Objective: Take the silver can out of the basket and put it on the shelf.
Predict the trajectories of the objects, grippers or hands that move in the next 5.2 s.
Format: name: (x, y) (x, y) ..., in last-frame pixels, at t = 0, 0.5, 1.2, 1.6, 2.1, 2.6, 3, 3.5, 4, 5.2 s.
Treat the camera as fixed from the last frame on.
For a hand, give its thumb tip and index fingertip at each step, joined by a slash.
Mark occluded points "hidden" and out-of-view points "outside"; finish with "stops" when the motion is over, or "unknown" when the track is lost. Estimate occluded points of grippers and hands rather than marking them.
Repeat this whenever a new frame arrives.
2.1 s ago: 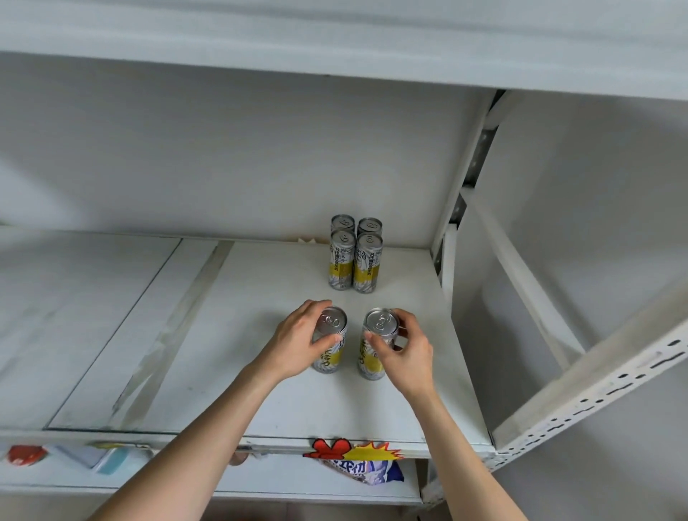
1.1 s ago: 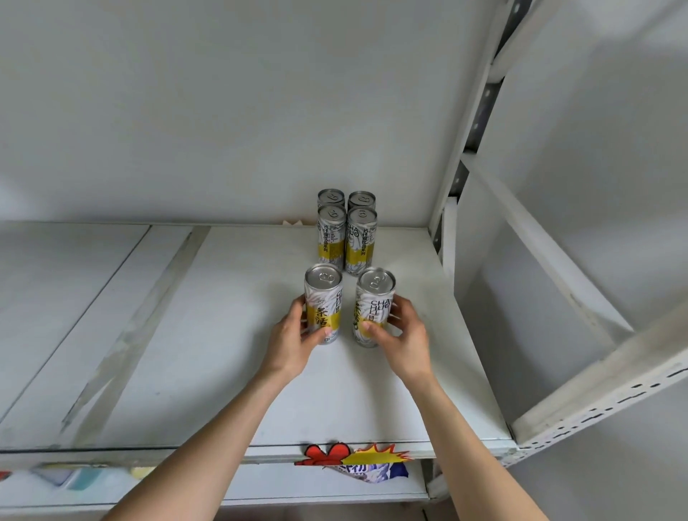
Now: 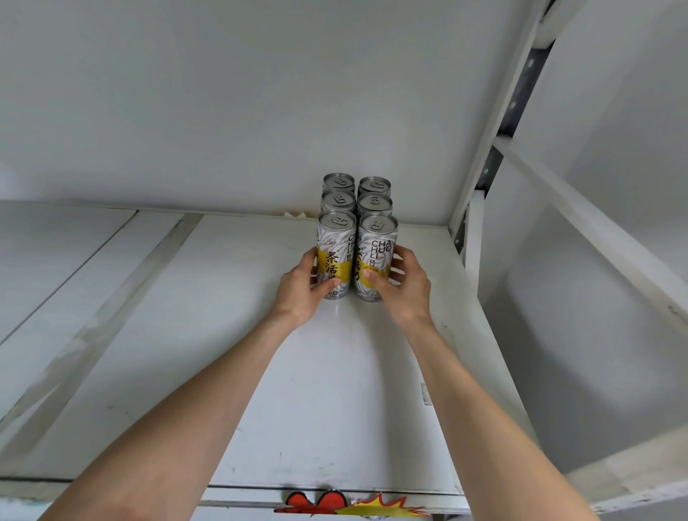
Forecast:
left hand: (339, 279)/(322, 249) (311, 298)/(297, 263) (234, 518)/(222, 447) outside outside outside outside outside outside outside
right hand: (363, 269)/(385, 247) (365, 296)/(400, 267) (326, 515)/(384, 449) outside outside outside outside outside outside outside

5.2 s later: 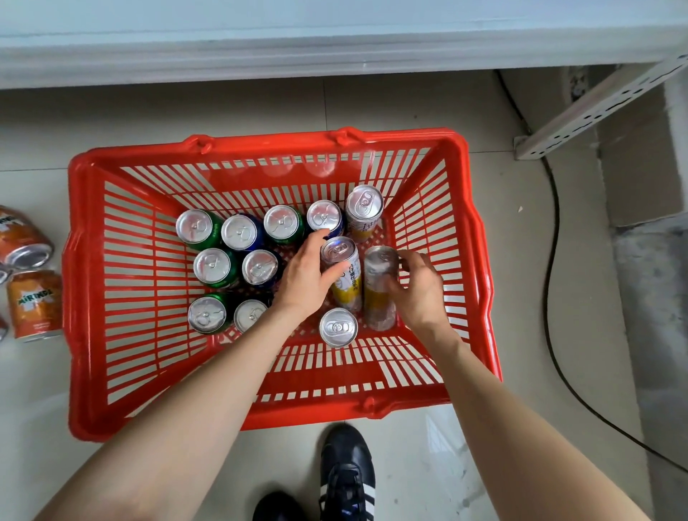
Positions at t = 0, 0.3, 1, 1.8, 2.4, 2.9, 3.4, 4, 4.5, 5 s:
silver and yellow can: (344, 275) (342, 274) (332, 276) (255, 306) hidden hidden hidden hidden hidden hidden
silver and yellow can: (380, 287) (382, 287) (375, 288) (421, 299) hidden hidden hidden hidden hidden hidden
left hand: (347, 261)/(328, 230) (344, 260)/(326, 228) (331, 265)/(313, 237) (251, 295)/(229, 197) unknown
right hand: (387, 276)/(397, 254) (370, 282)/(384, 260) (361, 279)/(375, 260) (395, 290)/(456, 214) unknown

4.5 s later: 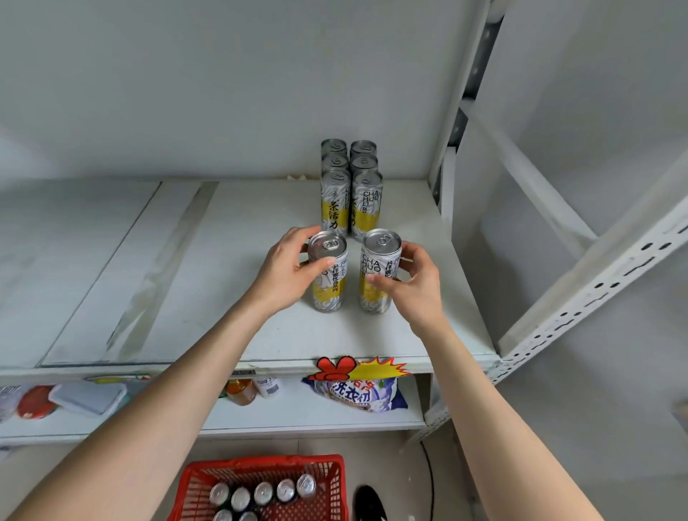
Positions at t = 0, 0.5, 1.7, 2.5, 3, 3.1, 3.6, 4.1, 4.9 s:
silver and yellow can: (328, 272) (328, 271) (336, 229) (337, 223) stops
silver and yellow can: (378, 272) (375, 273) (373, 229) (372, 223) stops
left hand: (331, 257)/(322, 228) (332, 271)/(322, 245) (337, 256)/(325, 237) (326, 263)/(308, 241) (298, 338)/(282, 302) (292, 369)/(275, 328) outside outside outside
right hand: (365, 275)/(392, 246) (361, 294)/(386, 260) (360, 249)/(377, 229) (365, 253)/(389, 234) (356, 328)/(387, 294) (353, 351)/(386, 316) outside/(346, 502) outside outside/(313, 510)

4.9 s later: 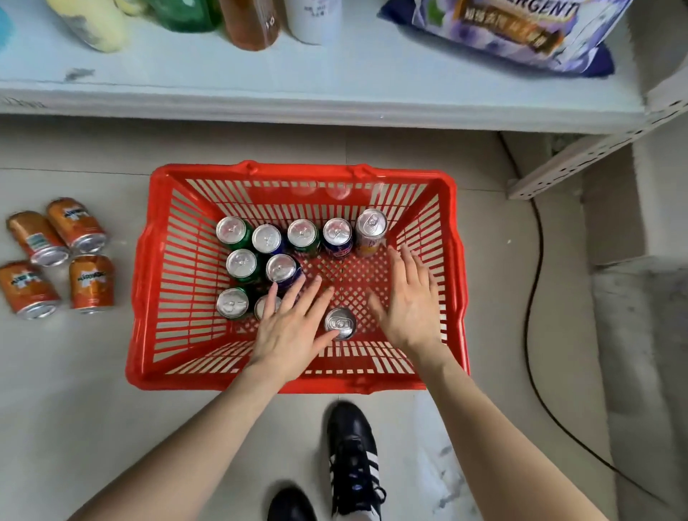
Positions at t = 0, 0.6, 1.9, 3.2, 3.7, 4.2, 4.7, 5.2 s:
silver and yellow can: (340, 323) (340, 323) (324, 290) hidden hidden hidden hidden hidden
left hand: (339, 327)/(327, 287) (346, 338)/(355, 298) (332, 286)/(323, 259) unknown
right hand: (366, 286)/(395, 247) (362, 256)/(391, 223) (370, 237)/(397, 212) unknown

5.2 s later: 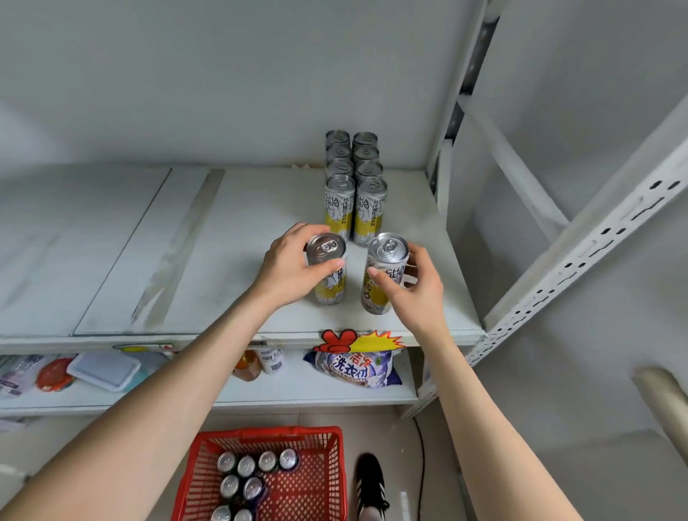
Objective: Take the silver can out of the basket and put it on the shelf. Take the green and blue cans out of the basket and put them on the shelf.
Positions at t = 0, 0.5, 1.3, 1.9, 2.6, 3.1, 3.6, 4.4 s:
silver and yellow can: (328, 269) (333, 250) (336, 250) (339, 241) (341, 230) stops
silver and yellow can: (383, 274) (379, 253) (378, 254) (376, 244) (374, 233) stops
left hand: (342, 262)/(330, 230) (346, 244)/(336, 217) (336, 278)/(317, 241) (339, 267)/(327, 246) (341, 256)/(331, 237) (335, 258)/(319, 235) (306, 305)/(294, 272) (210, 519)/(193, 461)
right hand: (370, 270)/(391, 248) (366, 249)/(386, 228) (367, 277)/(392, 249) (367, 267)/(381, 243) (365, 254)/(380, 232) (360, 252)/(387, 231) (358, 298)/(386, 269) (278, 515)/(322, 456)

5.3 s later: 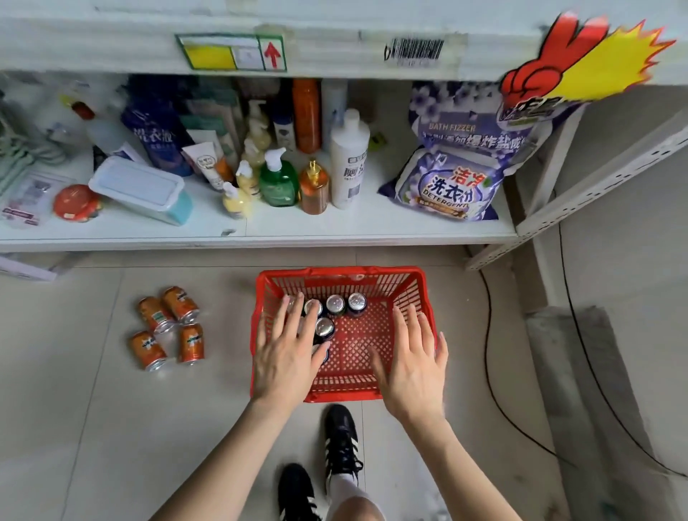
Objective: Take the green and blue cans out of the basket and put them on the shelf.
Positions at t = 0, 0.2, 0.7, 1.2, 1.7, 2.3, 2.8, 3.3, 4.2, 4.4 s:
green soda can: (335, 306) (335, 306) (335, 306) (335, 306) (336, 304) (338, 305) (330, 303) (312, 304) hidden hidden
blue soda can: (356, 304) (356, 304) (356, 304) (356, 304) (358, 302) (370, 302) (387, 291) (423, 298) hidden hidden
left hand: (326, 345)/(311, 304) (329, 335)/(318, 304) (334, 315)/(323, 294) (340, 313)/(328, 294) (342, 312)/(330, 294) (345, 313)/(335, 293) (342, 315)/(326, 284) (337, 327)/(307, 254) unknown
right hand: (372, 341)/(398, 309) (360, 330)/(382, 305) (352, 313)/(370, 294) (350, 309)/(367, 292) (351, 309)/(363, 292) (364, 306)/(379, 288) (381, 300)/(397, 274) (405, 313)/(440, 257) unknown

